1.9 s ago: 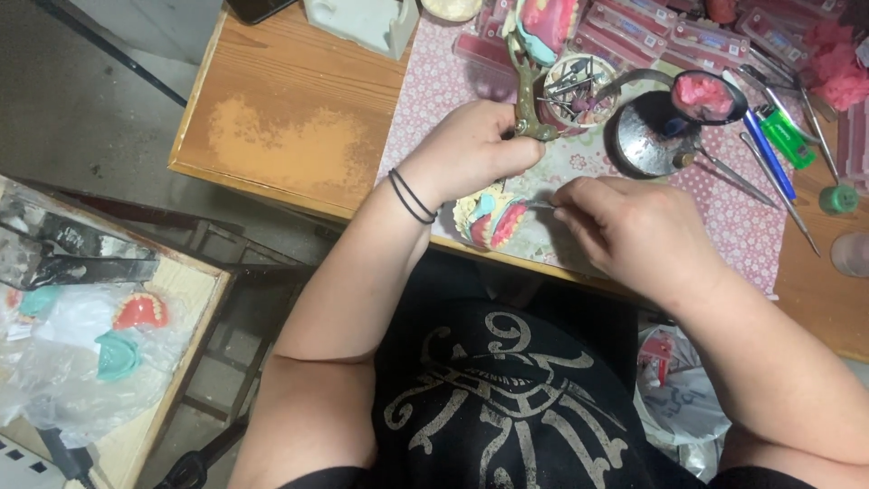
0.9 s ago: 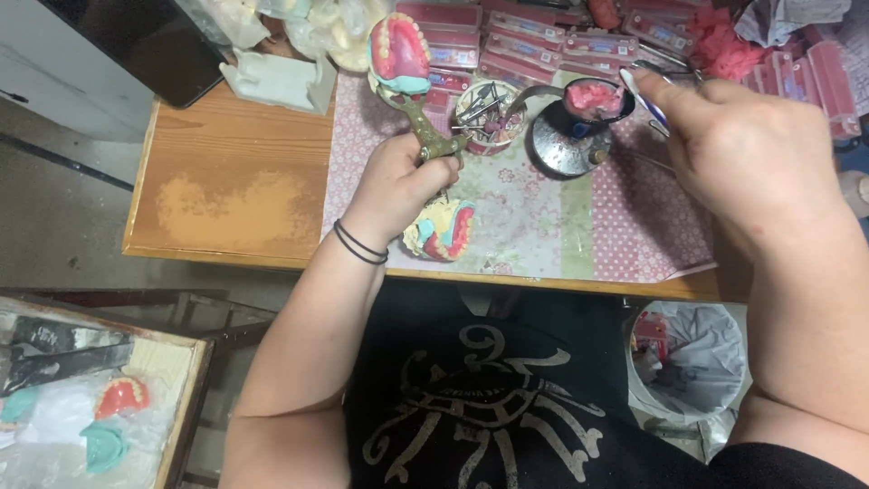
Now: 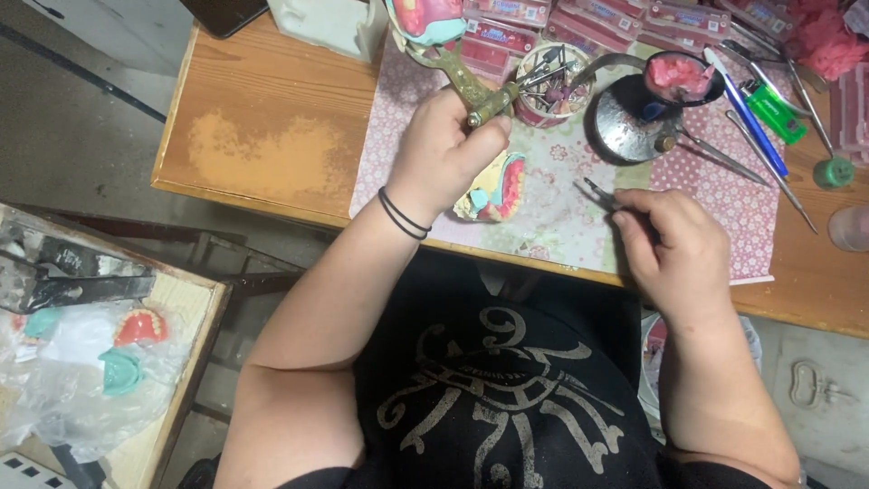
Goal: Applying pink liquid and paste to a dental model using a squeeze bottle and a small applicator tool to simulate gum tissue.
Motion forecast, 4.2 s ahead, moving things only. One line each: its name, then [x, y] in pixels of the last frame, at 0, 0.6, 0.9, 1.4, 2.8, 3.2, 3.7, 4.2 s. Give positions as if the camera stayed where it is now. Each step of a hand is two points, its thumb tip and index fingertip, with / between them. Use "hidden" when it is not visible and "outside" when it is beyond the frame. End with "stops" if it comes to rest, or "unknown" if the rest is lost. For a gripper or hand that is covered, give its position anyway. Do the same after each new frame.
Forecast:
brass articulator with upper and lower denture models: [489, 109] [491, 113] [493, 114] [493, 113] [492, 111] [493, 111] [467, 94] [460, 89]
flat-handled steel scalpel: [614, 208] [543, 199] [542, 198] [540, 199] [538, 211] [542, 221] [615, 199] [660, 227]
left hand: [506, 120]/[492, 137] [511, 125]/[466, 154] [511, 126]/[472, 151] [512, 126]/[469, 150] [511, 123]/[488, 140] [512, 124]/[484, 150] [490, 101]/[499, 118] [485, 98]/[498, 104]
right hand: [621, 215]/[622, 200] [550, 211]/[556, 203] [549, 204]/[560, 211] [549, 209]/[560, 211] [552, 225]/[568, 230] [554, 230]/[551, 220] [625, 207]/[629, 190] [543, 203]/[555, 207]

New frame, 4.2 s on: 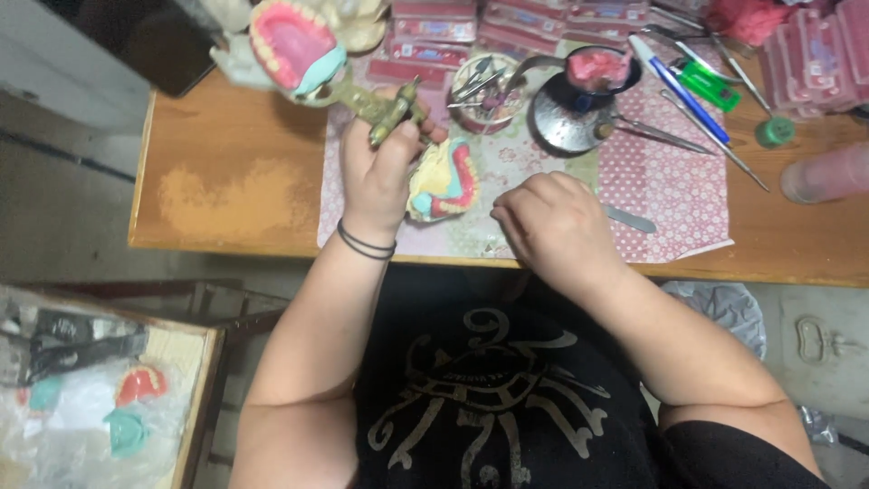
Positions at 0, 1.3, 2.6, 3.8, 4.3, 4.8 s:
brass articulator with upper and lower denture models: [390, 115] [407, 107] [457, 32] [462, 69] stops
flat-handled steel scalpel: [606, 212] [722, 216] stops
slim metal wax spatula: [664, 136] [660, 175] [677, 137] [669, 141] stops
left hand: [412, 120]/[429, 123] [429, 113]/[454, 105] [502, 53]/[514, 1] [499, 83]/[509, 88] [489, 97]/[509, 105] [484, 83]/[513, 102]
right hand: [495, 206]/[509, 207] [667, 186]/[677, 143] [671, 124]/[652, 120] [676, 127]/[651, 126] [672, 126]/[651, 128] [684, 123]/[656, 123]

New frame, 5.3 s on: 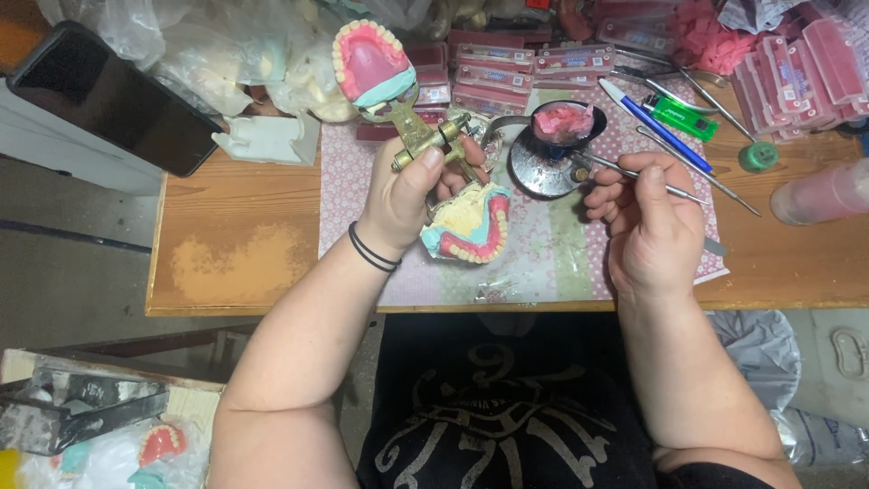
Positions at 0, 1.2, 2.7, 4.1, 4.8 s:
brass articulator with upper and lower denture models: [428, 141] [431, 143] [442, 152] stops
slim metal wax spatula: [639, 178] [639, 177] [593, 227] [595, 227] [596, 233]
left hand: [445, 152]/[482, 157] [449, 149]/[482, 156] [448, 160]/[486, 174] stops
right hand: [656, 168]/[628, 163] [654, 167]/[629, 161] [606, 227]/[586, 221] [606, 227]/[586, 222] [612, 235]/[595, 228]

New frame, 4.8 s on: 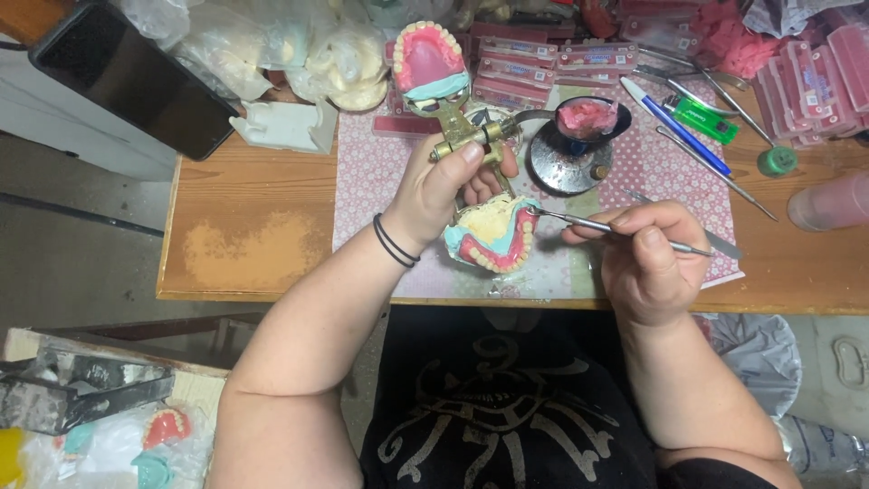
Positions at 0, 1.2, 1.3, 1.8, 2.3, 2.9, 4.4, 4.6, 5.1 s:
brass articulator with upper and lower denture models: [468, 139] [458, 132] [455, 132] [449, 125] [439, 122] [436, 118] [481, 123] [483, 122] [491, 124]
slim metal wax spatula: [621, 231] [603, 227] [604, 225] [605, 230] [598, 230] [590, 227] [660, 176] stops
left hand: [476, 145]/[513, 167] [468, 138]/[508, 160] [465, 138]/[509, 158] [452, 133]/[502, 153] [440, 128]/[498, 148] [430, 123]/[495, 142] [473, 137]/[482, 175] [474, 126]/[520, 127] [471, 138]/[523, 140]
right hand: [638, 233]/[619, 225] [628, 229]/[604, 222] [629, 228]/[607, 221] [633, 234]/[611, 224] [623, 234]/[596, 218] [620, 230]/[591, 220] [670, 167]/[651, 163] stops

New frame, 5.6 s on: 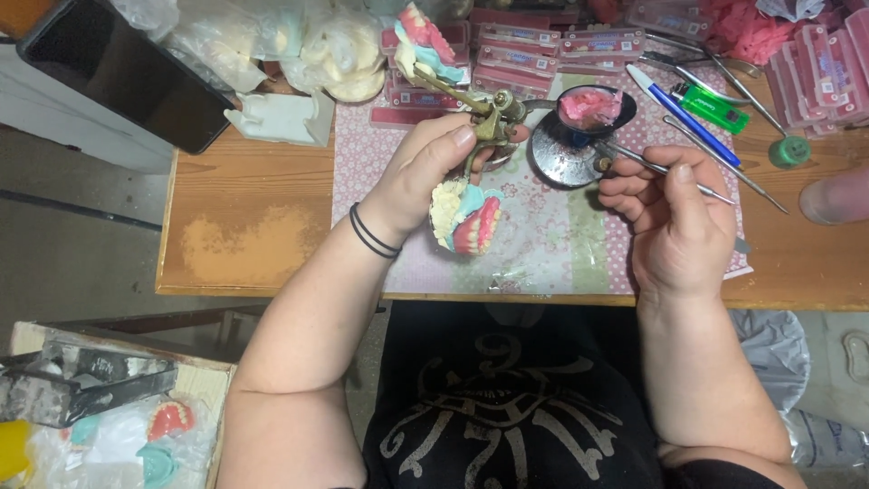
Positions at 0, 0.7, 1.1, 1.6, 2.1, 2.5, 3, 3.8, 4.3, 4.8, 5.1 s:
slim metal wax spatula: [664, 171] [662, 172] [661, 172] [586, 238] [578, 240] [578, 239] [580, 246] [576, 250] [595, 240] [681, 157] [683, 161]
left hand: [472, 134]/[478, 171] [475, 142]/[473, 171] [479, 143]/[467, 170] [484, 147]/[461, 179] [485, 142]/[478, 175] [485, 144]/[476, 177] [488, 144]/[476, 179] [488, 145]/[478, 181] [488, 142]/[482, 181] [472, 135]/[475, 172] [474, 136]/[474, 174]
right hand: [676, 163]/[653, 157] [674, 165]/[653, 159] [673, 165]/[652, 159] [602, 250]/[577, 235] [584, 253]/[558, 240] [584, 252]/[559, 239] [584, 256]/[559, 245] [568, 261]/[548, 247] [574, 247]/[557, 232] [696, 145]/[671, 145] [700, 156]/[682, 149]

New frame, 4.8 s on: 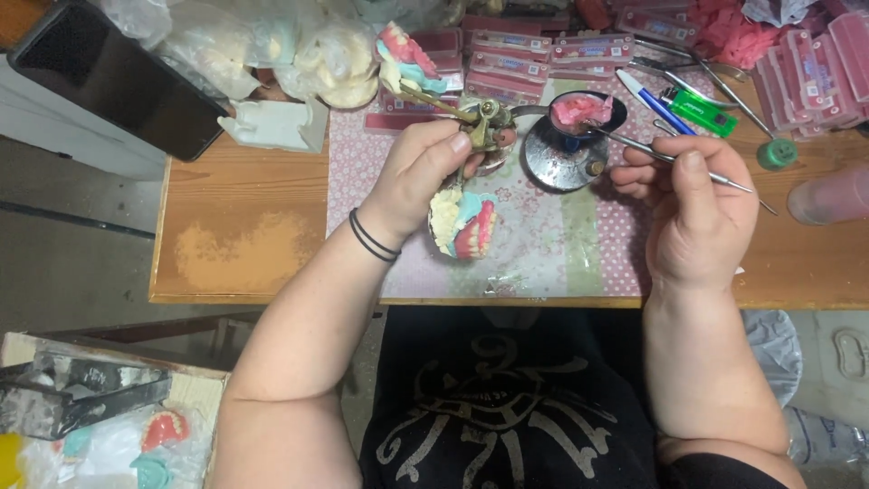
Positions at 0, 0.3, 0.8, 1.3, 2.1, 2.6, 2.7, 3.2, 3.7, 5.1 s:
slim metal wax spatula: [672, 160] [674, 164] [579, 241] [575, 253] [573, 255] [580, 242] [580, 242] [589, 242] [681, 156] [577, 240]
left hand: [467, 140]/[470, 177] [468, 142]/[468, 179] [470, 147]/[466, 182] [468, 145]/[466, 182] [469, 145]/[465, 182] [467, 150]/[473, 185] [463, 150]/[474, 185] [450, 155]/[473, 182] [460, 139]/[471, 176] [464, 142]/[465, 179]
right hand: [687, 148]/[662, 148] [690, 159]/[673, 152] [591, 250]/[571, 237] [583, 264]/[566, 255] [588, 265]/[564, 253] [595, 256]/[574, 235] [598, 259]/[577, 238] [613, 255]/[591, 237] [702, 143]/[674, 143] [579, 252]/[563, 236]

